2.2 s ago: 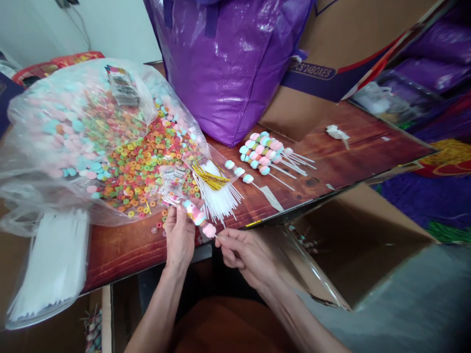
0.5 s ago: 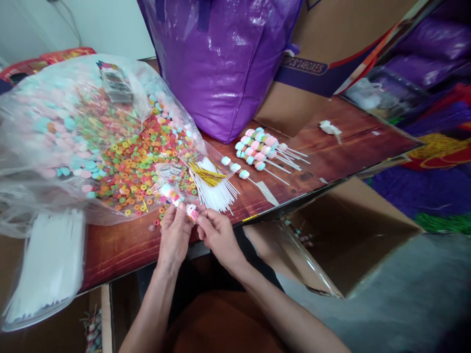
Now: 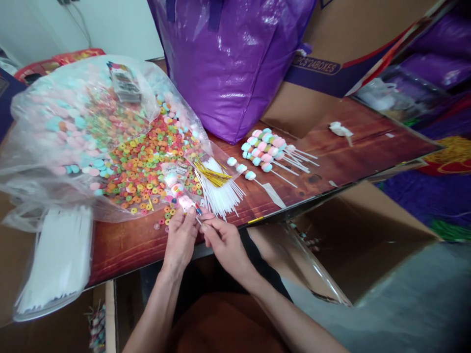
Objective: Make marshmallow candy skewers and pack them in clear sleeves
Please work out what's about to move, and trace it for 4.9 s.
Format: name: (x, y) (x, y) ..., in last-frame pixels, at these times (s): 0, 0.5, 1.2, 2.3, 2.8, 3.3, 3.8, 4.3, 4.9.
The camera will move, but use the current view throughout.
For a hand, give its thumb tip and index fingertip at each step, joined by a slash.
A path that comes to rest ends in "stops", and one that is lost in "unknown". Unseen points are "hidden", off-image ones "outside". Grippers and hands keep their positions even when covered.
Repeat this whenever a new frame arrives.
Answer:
pink-tipped marshmallow skewer: (182, 198) (173, 197) (175, 191) (201, 187) (205, 196) (209, 193) (201, 186) (198, 217) (329, 229)
clear printed sleeve: (180, 195) (170, 194) (175, 187) (202, 184) (205, 192) (210, 190) (201, 182) (199, 215) (331, 226)
gold twist tie: hidden hidden hidden (196, 209) (205, 219) (206, 216) (207, 211) (207, 225) hidden
left hand: (196, 206)/(197, 205) (193, 212)/(195, 210) (182, 208)/(183, 206) (199, 211)/(195, 212) (203, 217)/(202, 220) (206, 212)/(205, 214) (205, 209)/(202, 213) (189, 220)/(198, 229) (171, 189)/(164, 182)

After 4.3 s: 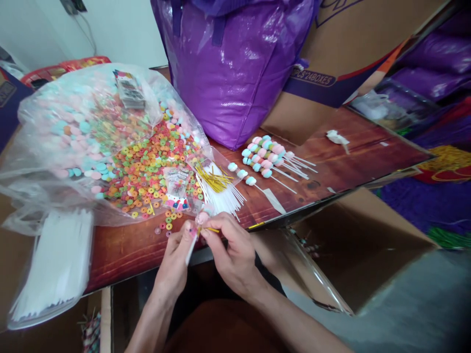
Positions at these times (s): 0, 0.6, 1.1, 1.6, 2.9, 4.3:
pink-tipped marshmallow skewer: (201, 221) (329, 235) hidden hidden hidden hidden
clear printed sleeve: (202, 219) (331, 232) hidden hidden hidden hidden
blue marshmallow skewer: (242, 174) (242, 174) (242, 174) (242, 174) (242, 174) (234, 216)
clear printed sleeve: hidden (174, 193) (185, 202) (192, 210) (206, 208) (188, 205)
left hand: (192, 224)/(200, 233) (173, 193)/(166, 185) (184, 201)/(178, 202) (195, 210)/(193, 207) (200, 203)/(193, 210) (173, 199)/(174, 205)
right hand: (210, 227)/(204, 234) (320, 234)/(320, 242) (217, 227)/(216, 220) (202, 215)/(207, 219) (226, 208)/(230, 216) (262, 228)/(251, 229)

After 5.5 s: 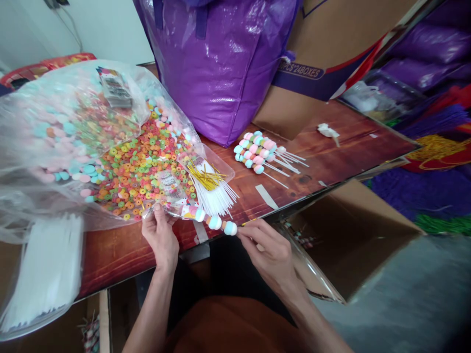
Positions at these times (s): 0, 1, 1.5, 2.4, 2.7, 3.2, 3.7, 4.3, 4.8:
blue marshmallow skewer: (215, 223) (207, 221) (201, 218) (196, 217) (194, 221) (191, 214) (193, 216) (187, 217) (171, 208)
clear printed sleeve: (175, 209) (177, 208) (178, 207) (180, 203) (181, 206) (177, 202) (175, 205) (170, 207) (165, 202)
left hand: (158, 203)/(163, 207) (160, 204)/(167, 207) (181, 205)/(186, 205) (180, 204)/(190, 206) (172, 203)/(188, 203) (189, 206)/(193, 208) (173, 198)/(185, 199) (174, 199)/(186, 205) (174, 198)/(180, 203)
right hand: (243, 232)/(235, 235) (228, 233)/(223, 238) (223, 231)/(215, 237) (213, 231)/(213, 243) (207, 235)/(211, 245) (211, 229)/(206, 238) (213, 225)/(212, 235) (206, 227)/(202, 236) (201, 234)/(201, 247)

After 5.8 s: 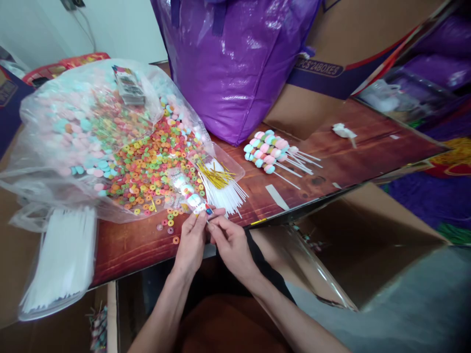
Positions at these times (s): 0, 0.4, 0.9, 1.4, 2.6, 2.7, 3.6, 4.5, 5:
blue marshmallow skewer: (193, 199) (182, 189) (168, 189) (183, 190) (203, 191) (206, 191) (216, 197) (185, 223) (198, 204)
clear printed sleeve: (189, 194) (179, 186) (166, 185) (183, 186) (203, 187) (206, 187) (217, 193) (181, 224) (195, 200)
gold twist tie: hidden hidden hidden hidden (194, 208) (191, 208) (208, 216) (207, 219) (209, 225)
left hand: (208, 210)/(214, 209) (205, 214)/(209, 206) (177, 204)/(178, 208) (188, 207)/(185, 212) (202, 210)/(197, 214) (205, 210)/(200, 216) (210, 214)/(208, 213) unknown
right hand: (210, 225)/(212, 239) (202, 210)/(205, 226) (217, 180)/(213, 188) (221, 166)/(216, 166) (208, 213)/(208, 219) (206, 212)/(208, 218) (210, 213)/(211, 219) (212, 216)/(207, 225) (215, 233)/(211, 242)

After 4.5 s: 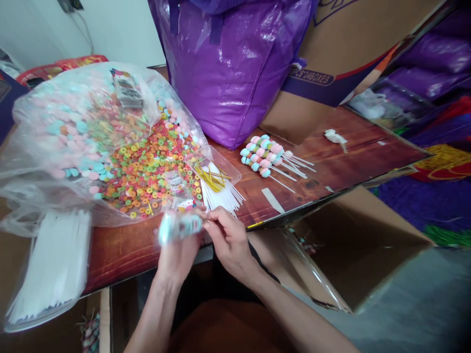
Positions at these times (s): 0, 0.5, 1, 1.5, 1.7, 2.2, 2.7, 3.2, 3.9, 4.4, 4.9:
blue marshmallow skewer: (182, 227) (194, 208) hidden hidden hidden hidden hidden hidden hidden hidden hidden
clear printed sleeve: (178, 227) (192, 204) hidden hidden hidden hidden hidden hidden hidden hidden hidden
pink and green marshmallow skewer: hidden hidden hidden hidden hidden hidden hidden hidden (246, 167) (218, 213) (203, 217)
clear printed sleeve: hidden hidden (185, 200) (188, 204) (187, 210) (186, 213) (188, 210) (193, 206) (180, 204) (178, 207) (185, 211)
right hand: (208, 220)/(203, 229) (212, 236)/(208, 246) (325, 227)/(315, 229) (195, 214)/(194, 217) (198, 212)/(199, 219) (205, 214)/(209, 224) (210, 214)/(215, 224) (240, 185)/(241, 201) (272, 185)/(264, 186) (253, 225)/(242, 225) (231, 230)/(223, 234)

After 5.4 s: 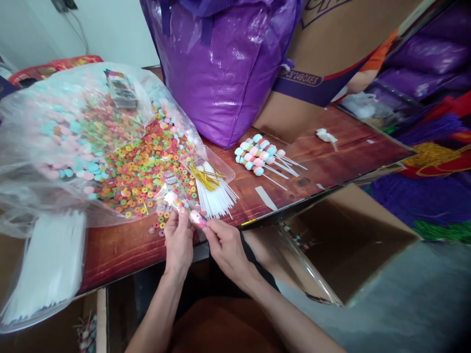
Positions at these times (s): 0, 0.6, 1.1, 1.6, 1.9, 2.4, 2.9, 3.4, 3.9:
pink and green marshmallow skewer: (184, 208) (175, 200) (156, 204) (173, 196) (170, 196) (170, 194) (172, 192) (189, 191) (193, 195)
clear printed sleeve: (181, 206) (175, 200) (153, 201) (172, 191) (169, 192) (170, 190) (172, 188) (189, 187) (194, 191)
gold twist tie: hidden hidden hidden hidden hidden (203, 168) (207, 173) (185, 210) (190, 218)
left hand: (185, 205)/(190, 206) (193, 210)/(196, 209) (173, 217)/(181, 208) (173, 211)/(173, 224) (176, 212)/(175, 221) (175, 212)/(175, 216) (178, 210)/(170, 212) (192, 213)/(186, 213) (189, 213)/(184, 219)
right hand: (207, 227)/(208, 242) (201, 227)/(203, 241) (182, 223)/(185, 239) (195, 172)/(199, 175) (206, 171)/(204, 171) (209, 168)/(205, 175) (205, 177)/(205, 166) (196, 209)/(195, 213) (194, 214)/(195, 221)

